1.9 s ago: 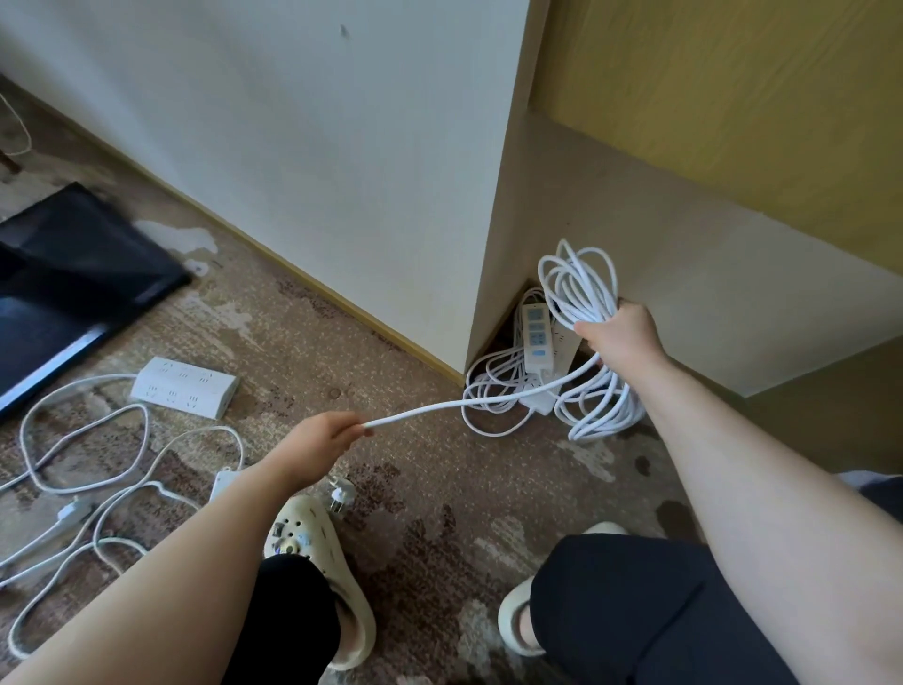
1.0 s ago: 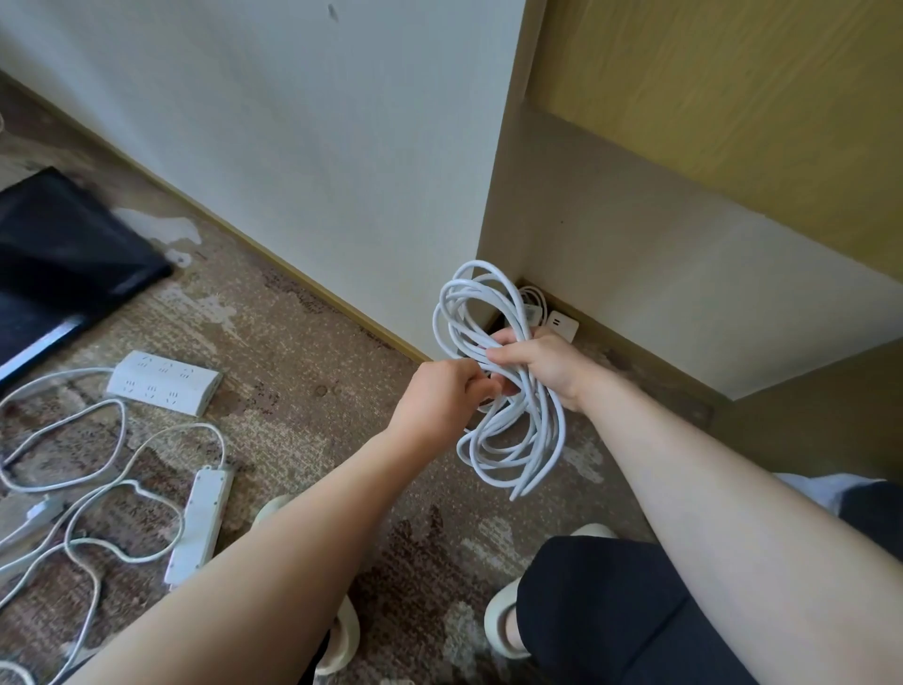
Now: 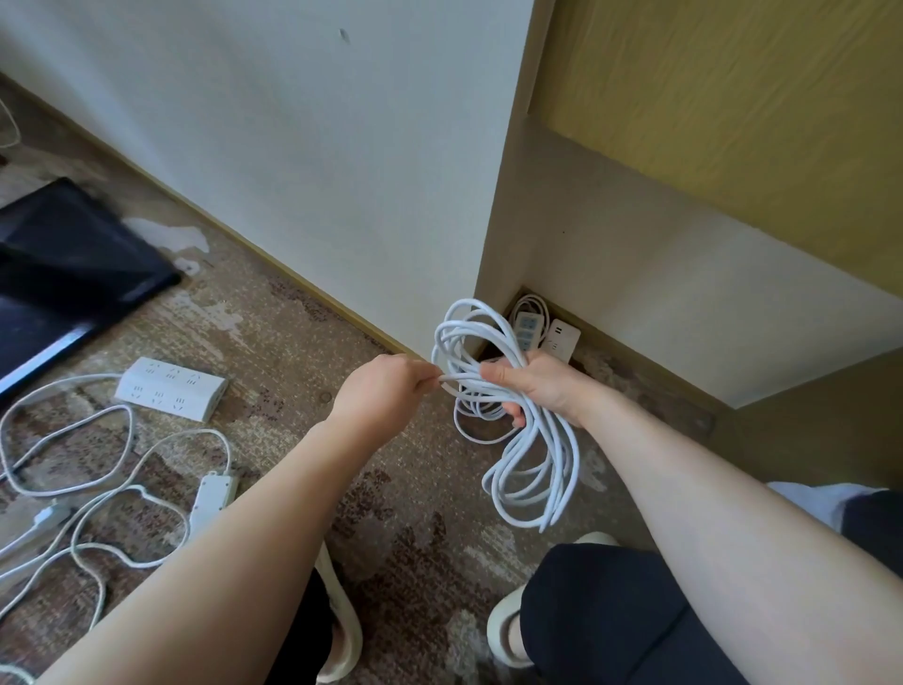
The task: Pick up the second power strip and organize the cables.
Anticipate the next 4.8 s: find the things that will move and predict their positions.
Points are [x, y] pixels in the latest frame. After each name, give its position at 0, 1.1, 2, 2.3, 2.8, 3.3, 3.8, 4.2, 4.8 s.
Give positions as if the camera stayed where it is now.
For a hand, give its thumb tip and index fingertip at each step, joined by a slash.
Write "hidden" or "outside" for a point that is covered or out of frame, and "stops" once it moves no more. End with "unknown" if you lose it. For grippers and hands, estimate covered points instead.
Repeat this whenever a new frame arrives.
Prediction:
long coiled white power strip cable: [511, 410] [539, 420] [555, 410] [560, 424] [589, 442] [613, 434] [611, 421] [586, 411] [574, 416]
short power strip with blue sockets: [526, 333] [526, 333] [526, 333] [526, 333] [526, 333] [556, 371] [546, 340] [527, 339] [525, 341]
left hand: [434, 371]/[437, 380] [546, 339]/[527, 345] [559, 340]/[548, 342] [569, 363]/[550, 361] [614, 380]/[587, 379] [539, 424]/[545, 381] [535, 380]/[527, 339] [518, 373]/[510, 338] [515, 387]/[519, 352]
right hand: [473, 371]/[482, 387] [503, 414]/[504, 413] [555, 429]/[548, 396] [556, 440]/[546, 412] [580, 434]/[582, 417] [610, 421]/[616, 407] [613, 394]/[618, 385] [588, 383]/[606, 377] [575, 392]/[598, 365]

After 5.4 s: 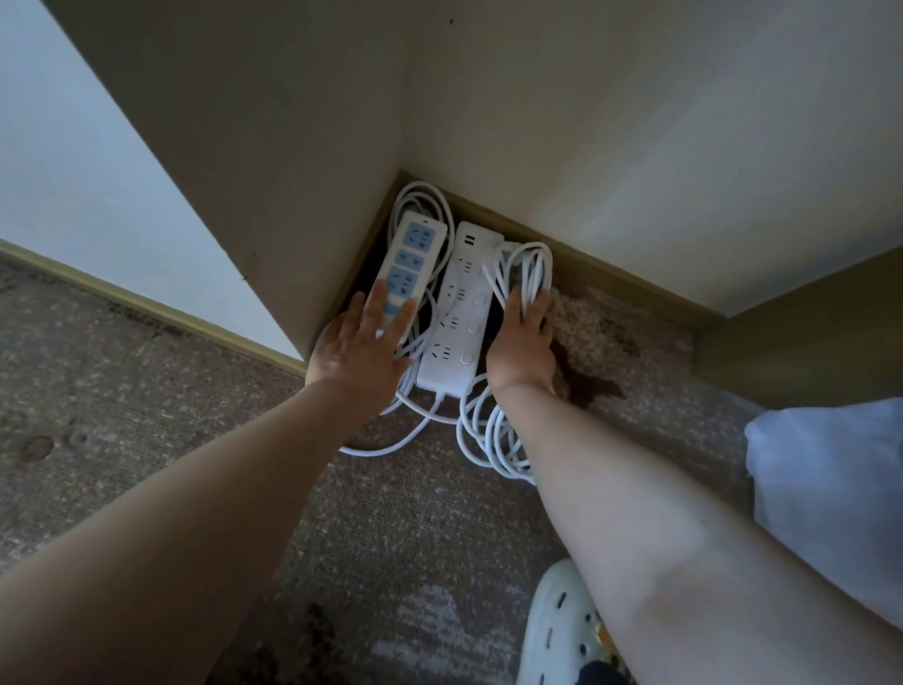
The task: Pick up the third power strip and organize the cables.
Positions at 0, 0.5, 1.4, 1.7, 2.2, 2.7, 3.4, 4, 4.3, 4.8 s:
long coiled white power strip cable: [508, 367] [528, 375] stops
left hand: [410, 351]/[407, 288] [412, 356]/[404, 297] outside outside outside unknown
right hand: [526, 348]/[519, 288] [513, 330]/[542, 285] outside outside outside unknown

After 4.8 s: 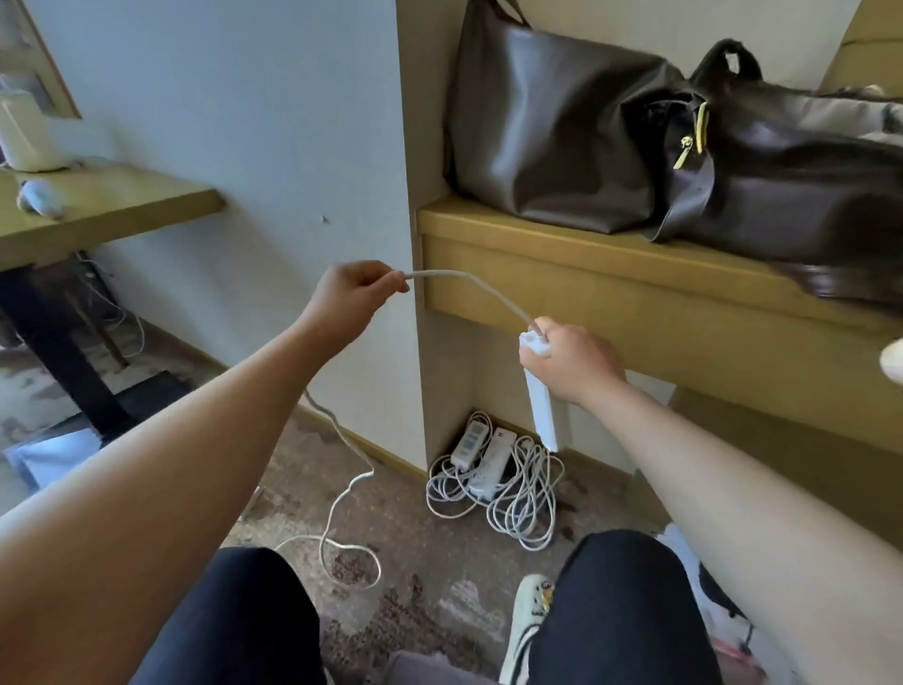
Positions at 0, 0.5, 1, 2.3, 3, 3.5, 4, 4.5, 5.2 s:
slim power strip with blue sockets: [540, 391] [488, 418] [481, 435] [468, 412] stops
off-white power strip cord with plug: [353, 473] [360, 483] [362, 473] [365, 475] [372, 466] [376, 446] [395, 455] [411, 442] [435, 449]
left hand: [400, 269]/[409, 290] [386, 448]/[380, 461] [409, 458]/[404, 472] [422, 464]/[419, 474] [370, 453]/[363, 465] [373, 445]/[374, 458] [403, 453]/[402, 470] [412, 451]/[414, 462] [436, 453]/[440, 470]
right hand: [531, 349]/[538, 349] [497, 433]/[489, 412] [502, 456]/[485, 436] [437, 471]/[433, 476] [447, 446]/[447, 450] [436, 428]/[441, 440] [446, 420]/[442, 433] [448, 412]/[435, 424] [465, 413]/[452, 422]

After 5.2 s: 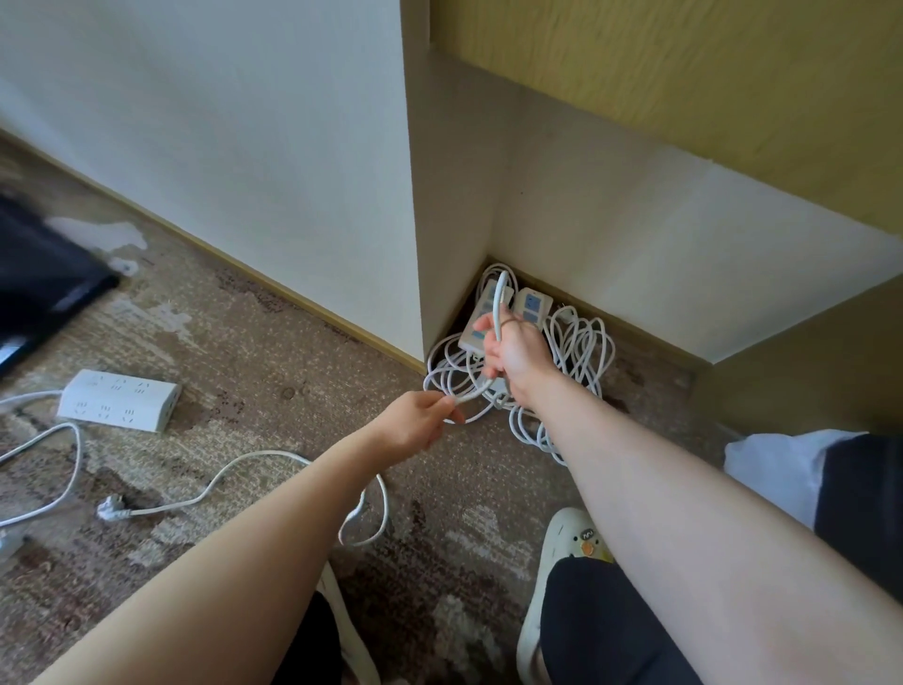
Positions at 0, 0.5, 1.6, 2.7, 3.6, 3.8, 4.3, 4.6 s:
off-white power strip cord with plug: [451, 401] [460, 418] [440, 424] [440, 357] [464, 303] [476, 297] [496, 290] [497, 350]
left hand: [450, 394]/[458, 424] [456, 422]/[461, 443] [331, 418]/[338, 428] [404, 363]/[403, 385] [355, 354]/[371, 363] [400, 374]/[414, 384] [406, 362]/[425, 361] [467, 379]/[462, 396]
right hand: [501, 309]/[477, 329] [477, 319]/[476, 345] [537, 280]/[526, 304] [464, 318]/[474, 348] [509, 306]/[508, 336] [528, 300]/[525, 332] [535, 297]/[522, 323] [506, 300]/[503, 316]

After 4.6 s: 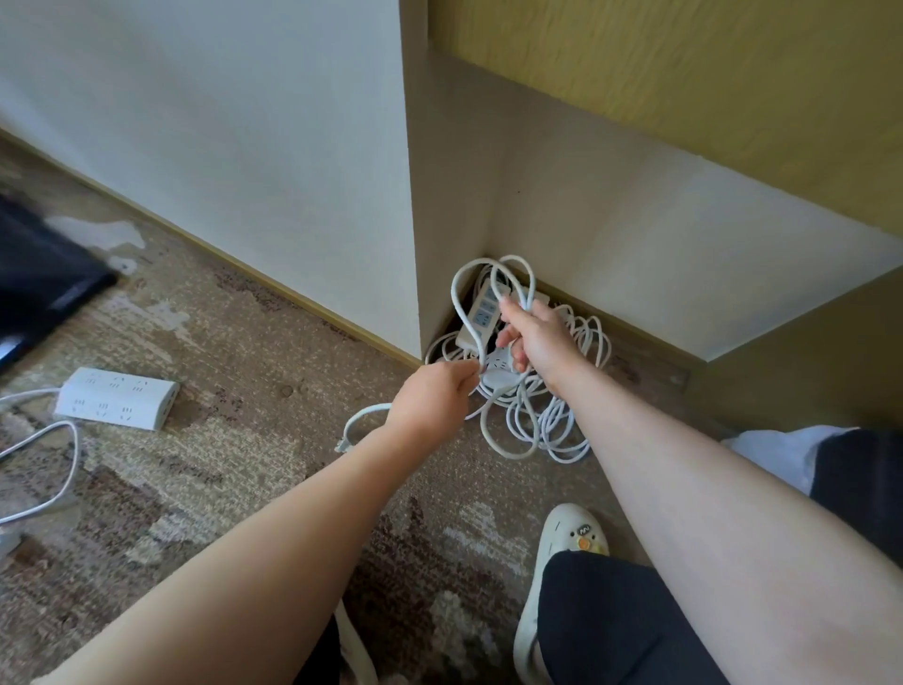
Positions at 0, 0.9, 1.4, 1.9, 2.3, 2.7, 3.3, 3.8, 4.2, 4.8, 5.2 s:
off-white power strip cord with plug: [494, 346] [489, 352] [506, 349] [522, 347] [540, 349] [499, 357] [493, 363] [501, 350] [490, 363] [495, 355] [516, 356]
left hand: [464, 374]/[459, 391] [484, 388]/[474, 408] [464, 399]/[462, 413] [446, 408]/[448, 424] [351, 413]/[361, 426] [491, 420]/[472, 436] [482, 361]/[487, 383] [455, 365]/[441, 379] [426, 344]/[417, 355] [428, 339]/[435, 362] [492, 358]/[485, 355]
right hand: [502, 296]/[500, 313] [472, 349]/[479, 321] [510, 325]/[503, 309] [523, 319]/[515, 303] [538, 312]/[532, 296] [487, 336]/[482, 318] [483, 348]/[476, 336] [484, 300]/[484, 319] [460, 336]/[474, 358] [479, 305]/[466, 333] [520, 304]/[499, 321]

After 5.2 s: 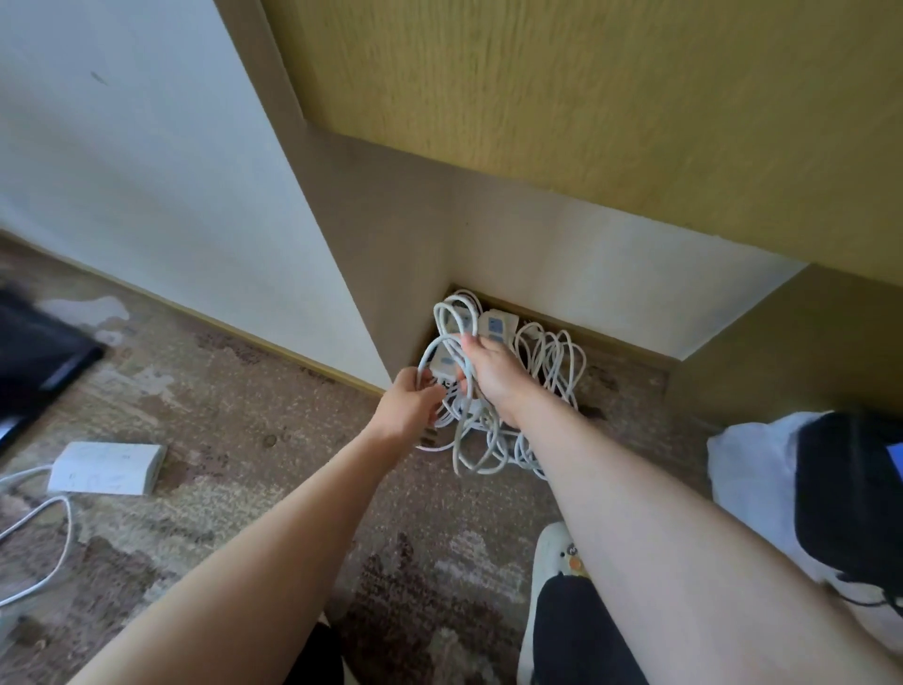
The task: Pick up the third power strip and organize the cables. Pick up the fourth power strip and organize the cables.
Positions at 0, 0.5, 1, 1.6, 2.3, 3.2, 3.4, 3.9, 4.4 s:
short power strip with blue sockets: [451, 346] [451, 346] [451, 346] [451, 346] [451, 346] [454, 326] [454, 328] [456, 332] [438, 337]
slim power strip with blue sockets: [495, 335] [495, 335] [495, 335] [491, 351] [504, 348] [496, 355] [495, 348] [490, 347] [473, 357]
off-white power strip cord with plug: [466, 384] [454, 360] [455, 370] [428, 378] [455, 354] [455, 370] [454, 369] [448, 360] [429, 358]
left hand: [441, 389]/[435, 387] [481, 391]/[458, 378] [472, 390]/[469, 389] [432, 369]/[425, 382] [458, 342]/[451, 328] [461, 359]/[451, 321] [457, 349]/[448, 314] [453, 370]/[449, 337] [376, 438]/[380, 407]
right hand: [464, 334]/[447, 352] [459, 326]/[446, 330] [461, 332]/[449, 328] [503, 382]/[505, 364] [487, 383]/[500, 349] [484, 394]/[491, 363] [483, 388]/[491, 357] [494, 392]/[489, 362] [426, 422]/[420, 421]

